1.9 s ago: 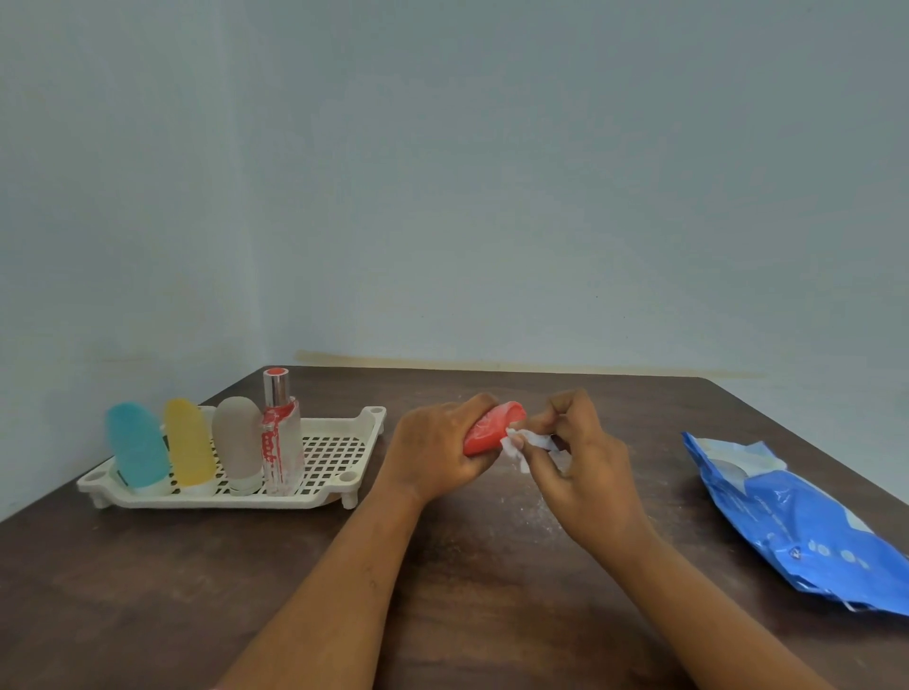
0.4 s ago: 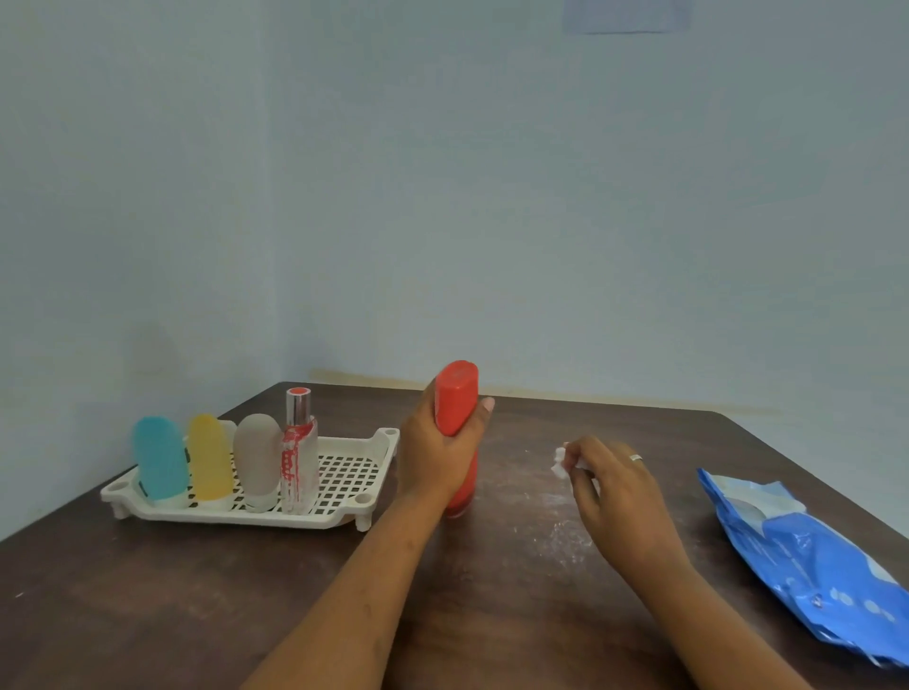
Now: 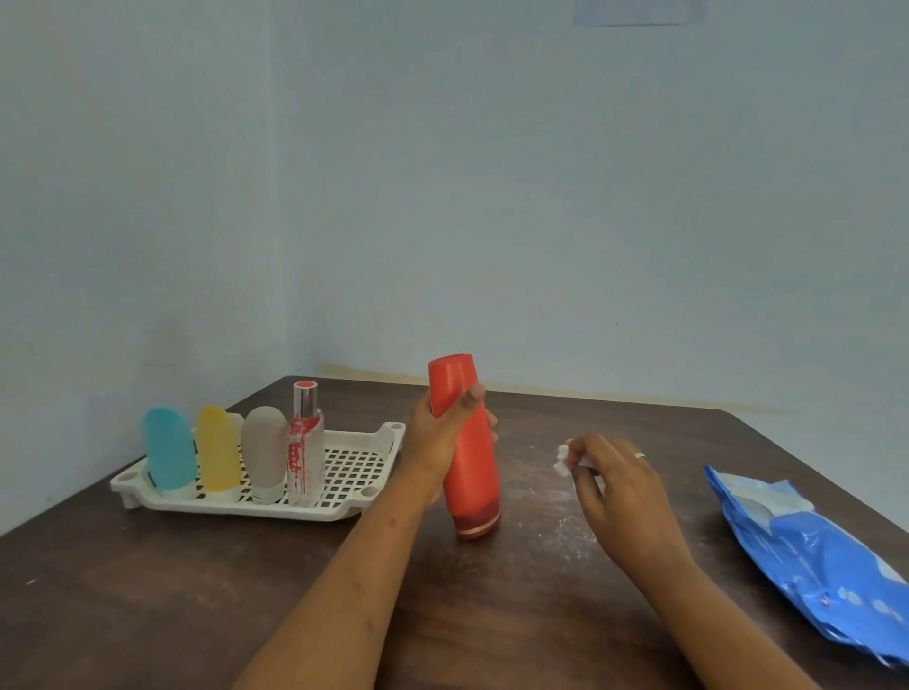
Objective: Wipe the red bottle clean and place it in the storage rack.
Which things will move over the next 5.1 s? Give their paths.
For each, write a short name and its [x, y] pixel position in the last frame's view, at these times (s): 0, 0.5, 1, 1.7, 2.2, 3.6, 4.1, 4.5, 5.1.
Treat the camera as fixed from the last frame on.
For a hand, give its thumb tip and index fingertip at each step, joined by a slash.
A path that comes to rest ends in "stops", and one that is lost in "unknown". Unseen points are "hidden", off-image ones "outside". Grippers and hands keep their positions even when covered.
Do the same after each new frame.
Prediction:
red bottle: [466, 447] [493, 457] [527, 468] [500, 460] [505, 457] [481, 473] [475, 475] [470, 473] [462, 469]
white wet wipe: [564, 460] [524, 442] [562, 427] [530, 461] [554, 476] [540, 475] [533, 487] [524, 493] [497, 502]
left hand: [491, 381]/[477, 395] [453, 371]/[520, 414] [496, 378]/[557, 407] [461, 378]/[519, 422] [486, 376]/[474, 385] [377, 388]/[447, 376] [385, 390]/[431, 385] stops
right hand: [576, 463]/[568, 464] [536, 462]/[527, 445] [574, 444]/[566, 411] [536, 471]/[522, 463] [553, 476]/[537, 441] [546, 475]/[528, 435] [529, 483]/[526, 489] [516, 494]/[505, 477] [495, 511]/[478, 487]

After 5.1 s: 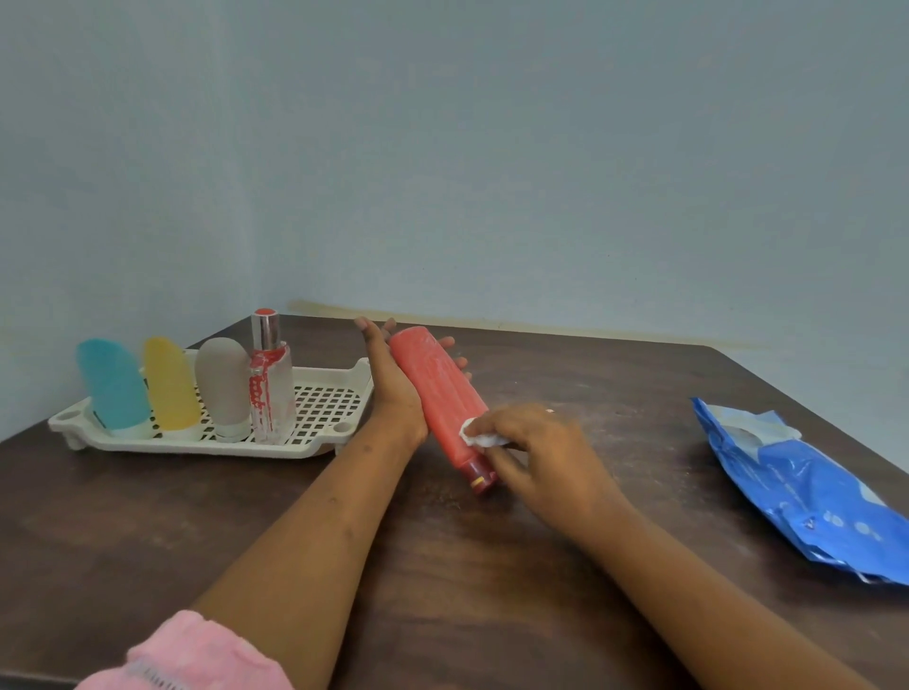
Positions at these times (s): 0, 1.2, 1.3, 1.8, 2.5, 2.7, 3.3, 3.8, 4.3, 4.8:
red bottle: [443, 404] [447, 394] [449, 393] [461, 406] [453, 405] [460, 404] [459, 385] [466, 407] [455, 385] [459, 412]
white wet wipe: [480, 435] [454, 437] [453, 438] [510, 410] [487, 414] [512, 408] [451, 418] [514, 411] [462, 396] [477, 397]
left hand: [361, 317]/[408, 316] [366, 313]/[408, 318] [369, 314]/[420, 321] [376, 308]/[417, 301] [378, 306]/[420, 302] [386, 304]/[424, 299] [390, 304]/[434, 301] [388, 305]/[435, 299] [395, 303]/[442, 305] [397, 304]/[444, 310]
right hand: [478, 444]/[459, 420] [459, 464]/[444, 473] [465, 452]/[446, 458] [501, 409]/[491, 397] [487, 414]/[470, 404] [509, 403]/[497, 391] [448, 459]/[423, 454] [514, 407]/[492, 390] [461, 442]/[432, 425] [485, 417]/[456, 396]

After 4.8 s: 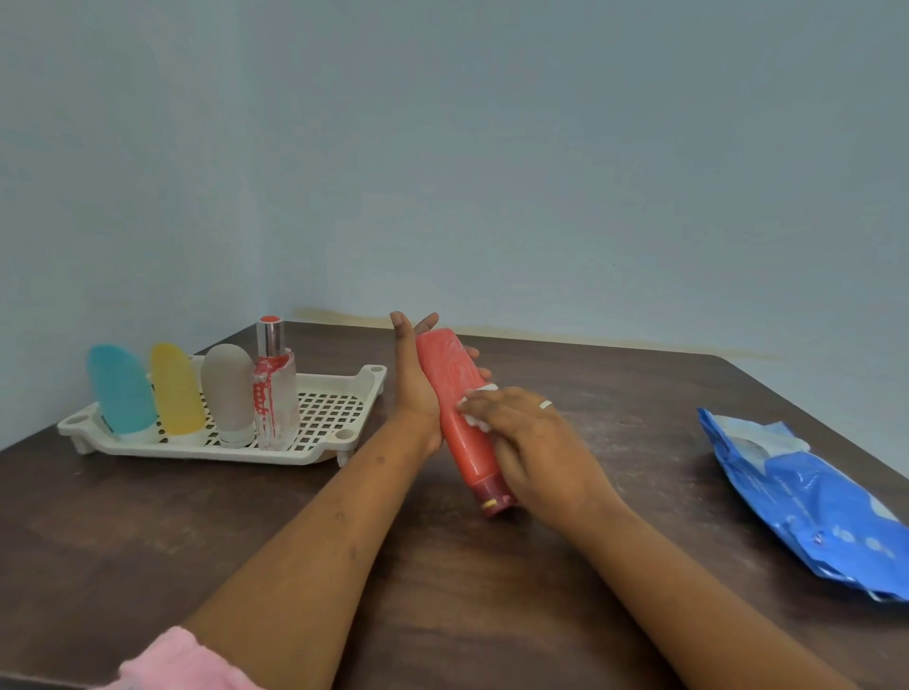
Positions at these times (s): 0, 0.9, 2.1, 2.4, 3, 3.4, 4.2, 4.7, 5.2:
red bottle: [462, 420] [484, 438] [484, 460] [481, 460] [480, 467] [479, 468] [467, 491] [456, 486] [441, 485]
white wet wipe: [479, 405] [512, 404] [496, 421] [480, 378] [495, 358] [508, 360] [460, 393] [480, 396] [453, 418]
left hand: [400, 312]/[447, 318] [418, 322]/[487, 325] [426, 331]/[512, 336] [424, 327]/[513, 337] [453, 335]/[540, 400] [469, 327]/[543, 385] [439, 337]/[513, 408] [445, 338]/[506, 416] [436, 328]/[507, 384]
right hand: [486, 425]/[458, 404] [511, 406]/[496, 376] [508, 443]/[474, 431] [487, 414]/[462, 408] [498, 352]/[479, 357] [502, 355]/[489, 352] [471, 392]/[461, 407] [487, 396]/[466, 399] [451, 421]/[437, 429]

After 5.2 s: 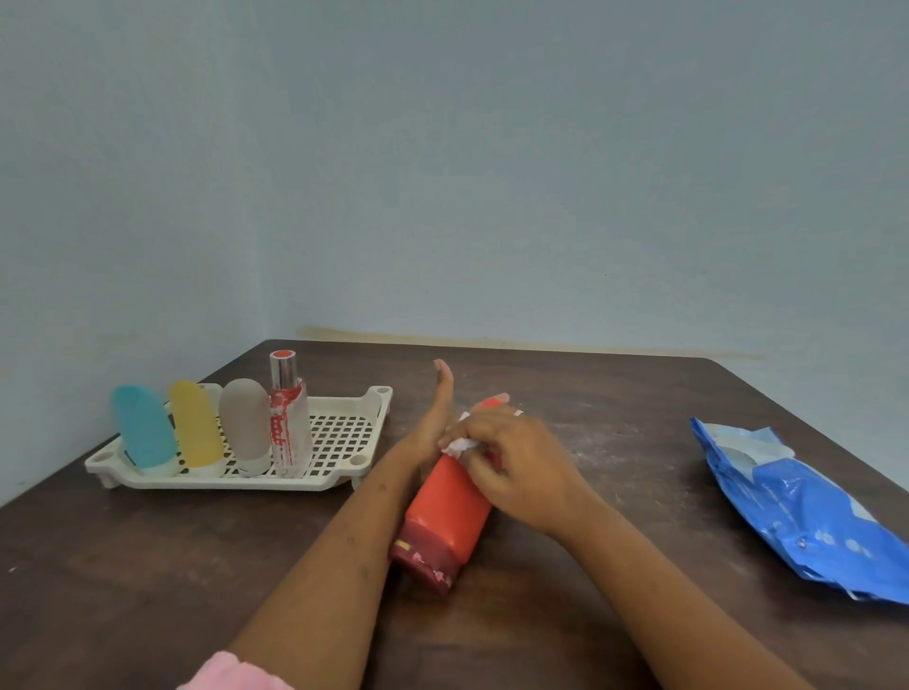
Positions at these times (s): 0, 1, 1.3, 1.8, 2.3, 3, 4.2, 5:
red bottle: [450, 502] [455, 509] [468, 506] [468, 482] [463, 448] [520, 463] [427, 425] [426, 424]
white wet wipe: [460, 442] [477, 421] [510, 404] [523, 414] [477, 422] [527, 375] [480, 473] [488, 467]
left hand: [440, 354]/[508, 402] [465, 357]/[513, 429] [490, 373]/[541, 450] [476, 364]/[510, 382] [436, 347]/[439, 351] [517, 368]/[525, 355] [398, 353]/[392, 364] [391, 353]/[386, 365]
right hand: [458, 446]/[445, 453] [476, 418]/[474, 431] [511, 393]/[507, 420] [519, 396]/[508, 414] [472, 423]/[461, 408] [524, 373]/[516, 369] [467, 486]/[464, 470] [480, 471]/[477, 466]

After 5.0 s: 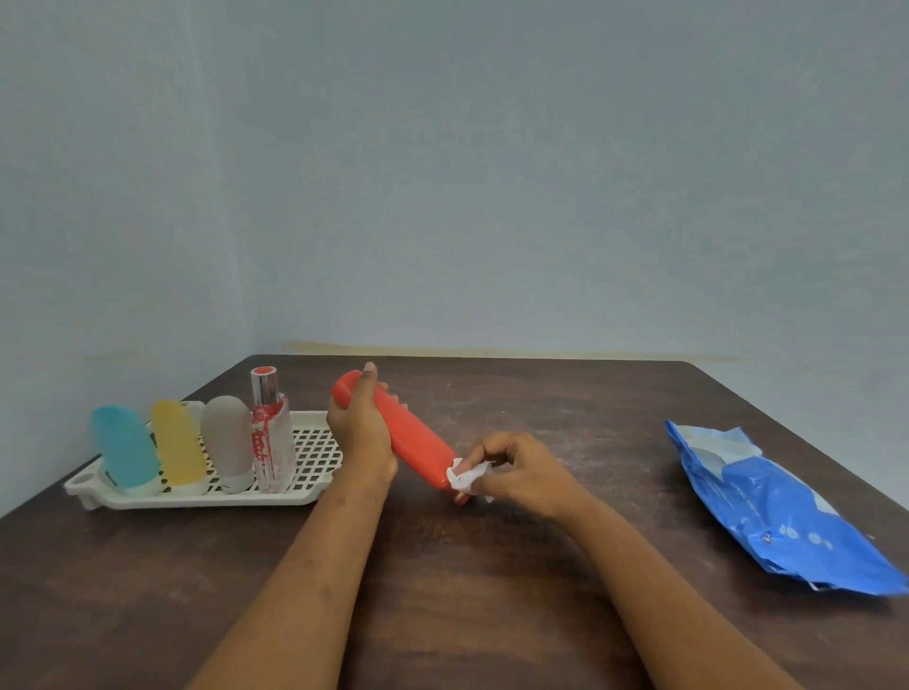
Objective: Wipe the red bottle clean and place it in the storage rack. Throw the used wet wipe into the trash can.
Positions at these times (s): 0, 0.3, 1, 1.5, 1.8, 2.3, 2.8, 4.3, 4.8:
red bottle: [408, 435] [404, 435] [375, 413] [396, 405] [329, 383] [325, 405] [323, 403] [304, 404] [304, 404]
white wet wipe: [467, 475] [478, 483] [456, 456] [480, 440] [481, 449] [476, 461] [473, 468] [476, 464] [508, 464]
left hand: [372, 366]/[367, 379] [364, 367]/[359, 379] [308, 364]/[307, 372] [399, 323]/[382, 311] [364, 294]/[338, 281] [350, 323]/[314, 301] [354, 327]/[309, 291] [286, 277]/[258, 258] [224, 317]/[209, 307]
right hand: [460, 479]/[456, 474] [474, 489]/[465, 480] [463, 455]/[457, 441] [489, 438]/[476, 426] [489, 443]/[473, 439] [481, 453]/[465, 447] [478, 457]/[461, 452] [483, 451]/[468, 443] [520, 454]/[513, 438]

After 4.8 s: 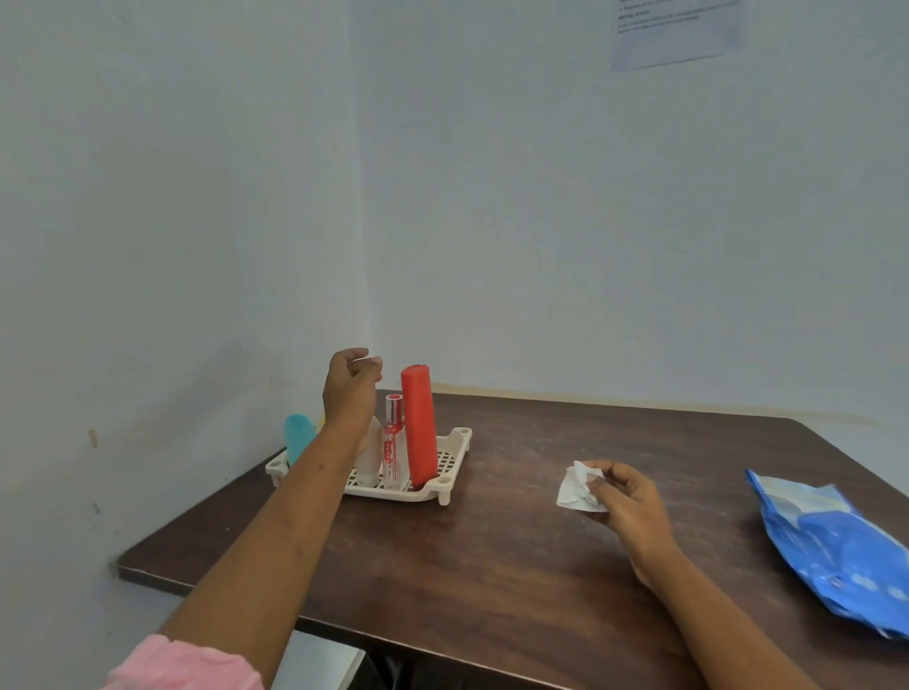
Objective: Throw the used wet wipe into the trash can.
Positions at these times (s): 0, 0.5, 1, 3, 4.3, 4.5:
white wet wipe: [579, 488] [684, 555] outside hidden outside outside
left hand: [375, 358]/[365, 350] [505, 402]/[498, 393] outside outside outside outside
right hand: [589, 480]/[584, 466] [694, 546]/[703, 529] outside outside outside outside

